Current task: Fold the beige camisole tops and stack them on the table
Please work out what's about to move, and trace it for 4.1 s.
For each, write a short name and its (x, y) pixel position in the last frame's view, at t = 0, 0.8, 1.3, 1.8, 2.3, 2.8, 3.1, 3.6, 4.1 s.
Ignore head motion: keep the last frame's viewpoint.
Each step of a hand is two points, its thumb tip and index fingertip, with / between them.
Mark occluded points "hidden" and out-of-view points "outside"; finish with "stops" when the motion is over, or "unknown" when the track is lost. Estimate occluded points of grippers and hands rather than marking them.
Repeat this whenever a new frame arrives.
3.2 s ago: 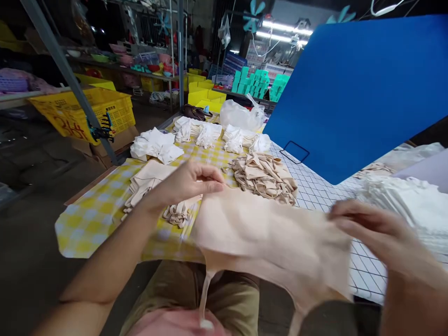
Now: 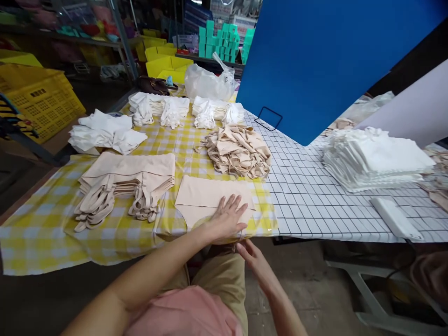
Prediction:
beige camisole top: (210, 201) (209, 204) (212, 203) (211, 201) (209, 199) (209, 196) (208, 193) (205, 191) (204, 190)
left hand: (245, 224)/(246, 205) (252, 232)/(247, 205) (251, 231)/(247, 205) (255, 223)/(256, 220) (244, 225)/(244, 231) (235, 219)/(233, 225) (228, 208)/(231, 206) (231, 202)/(231, 203) (232, 200)/(230, 204)
right hand: (239, 243)/(231, 240) (287, 265)/(279, 252) (314, 243)/(302, 246) (274, 230)/(269, 239) (249, 226)/(248, 236) (240, 221)/(237, 225) (241, 203)/(241, 209) (233, 199)/(233, 201) (233, 197)/(231, 200)

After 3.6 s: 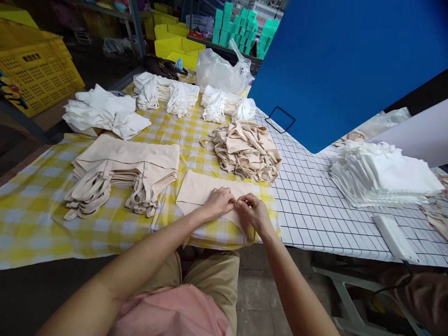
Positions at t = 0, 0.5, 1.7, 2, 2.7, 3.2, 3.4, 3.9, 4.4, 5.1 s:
beige camisole top: (212, 192) (212, 192) (211, 193) (217, 197) (222, 199) (218, 202) (216, 202) (216, 201) (216, 200) (220, 196)
left hand: (234, 204)/(234, 205) (236, 202)/(232, 206) (232, 207)/(234, 206) (226, 222)/(234, 209) (185, 225)/(195, 214) (186, 227)/(198, 219) (186, 228)/(197, 219) (184, 228)/(196, 220) (207, 219)/(206, 226) (198, 207)/(201, 207)
right hand: (238, 202)/(238, 204) (237, 199)/(235, 203) (244, 208)/(242, 206) (257, 250)/(255, 243) (184, 251)/(187, 240) (219, 285)/(211, 281) (240, 276)/(224, 265) (247, 218)/(238, 228) (209, 222)/(207, 238) (209, 208)/(207, 212)

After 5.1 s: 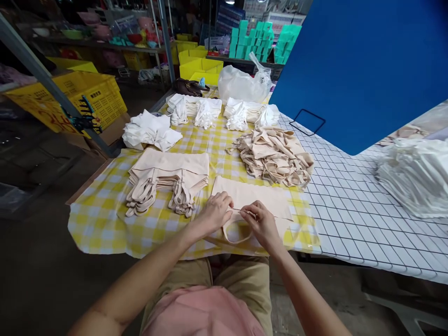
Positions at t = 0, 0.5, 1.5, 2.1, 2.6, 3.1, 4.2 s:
beige camisole top: (251, 201) (251, 198) (251, 197) (250, 203) (249, 203) (253, 203) (251, 223)
left hand: (231, 210)/(233, 210) (235, 202)/(235, 204) (235, 202)/(233, 204) (217, 190)/(224, 188) (220, 188)/(216, 186) (220, 188)/(220, 187) (203, 227)/(214, 229)
right hand: (242, 211)/(239, 214) (241, 203)/(240, 206) (238, 199)/(235, 202) (258, 250)/(253, 238) (280, 197)/(285, 199) unknown

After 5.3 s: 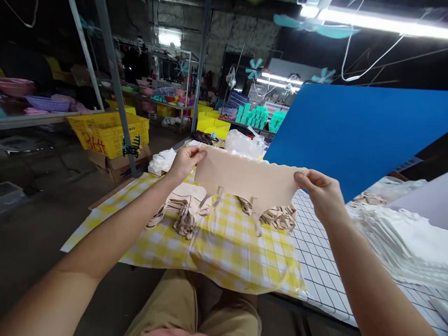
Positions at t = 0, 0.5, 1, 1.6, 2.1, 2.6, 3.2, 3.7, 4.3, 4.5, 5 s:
beige camisole top: (246, 179) (180, 183) (181, 195) (185, 192) (180, 192) stops
beige camisole top: hidden hidden hidden hidden (260, 186) (260, 185) (259, 185) (249, 202) (242, 231) (244, 236) (234, 245)
left hand: (210, 153)/(205, 159) (142, 157)/(140, 158) unknown
right hand: (295, 173)/(297, 182) (225, 175)/(238, 191) (207, 189)/(212, 196) (214, 190)/(214, 190) (262, 186)/(263, 181) (257, 190)/(257, 186) (270, 179)/(266, 176) (246, 193)/(253, 203) (257, 207)/(254, 215) (257, 212)/(254, 218) (257, 227)/(258, 226)

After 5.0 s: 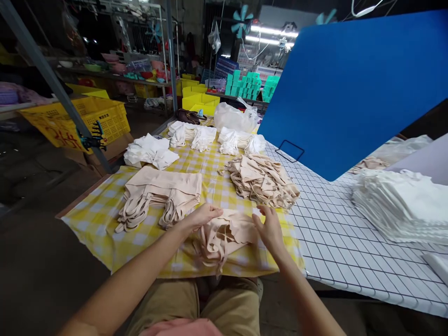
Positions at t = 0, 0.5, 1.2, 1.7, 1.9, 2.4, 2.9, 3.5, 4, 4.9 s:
beige camisole top: (227, 235) (221, 237) (237, 227) (224, 229) (218, 220) (221, 230) (217, 251) (236, 273) (236, 265) (227, 255)
left hand: (229, 213)/(224, 220) (231, 233)/(225, 210) (217, 209)/(219, 208) (220, 207)/(237, 214) (207, 199)/(228, 202) (209, 200)/(216, 200) (209, 237)/(214, 243) (221, 240)/(233, 242) (215, 235)/(228, 241) (204, 238)/(209, 223)
right hand: (251, 213)/(253, 211) (236, 224)/(231, 226) (257, 211)/(255, 215) (204, 265)/(192, 247) (235, 235)/(238, 224) (229, 241)/(231, 260) (245, 223)/(230, 221) (244, 252)/(232, 234) (256, 235)/(243, 225) (251, 240)/(244, 242)

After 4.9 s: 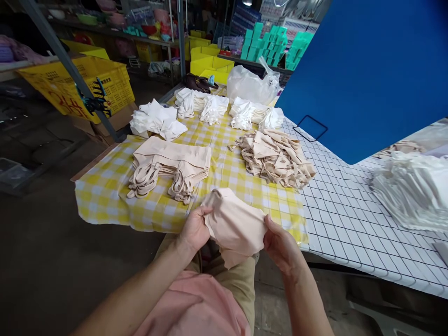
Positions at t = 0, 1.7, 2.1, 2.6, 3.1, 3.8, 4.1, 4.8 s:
beige camisole top: (234, 226) (224, 219) (224, 221) (223, 224) (232, 224) (248, 226) (233, 210) (258, 194)
left hand: (213, 209)/(218, 195) (210, 213)/(216, 205) (213, 208)/(217, 207) (219, 204)/(224, 205) (261, 294)/(287, 278) (243, 225)/(242, 223) (234, 194)/(234, 187) (249, 182)/(247, 170)
right hand: (260, 214)/(253, 215) (257, 207)/(256, 232) (256, 210)/(256, 233) (238, 220)/(242, 238) unknown

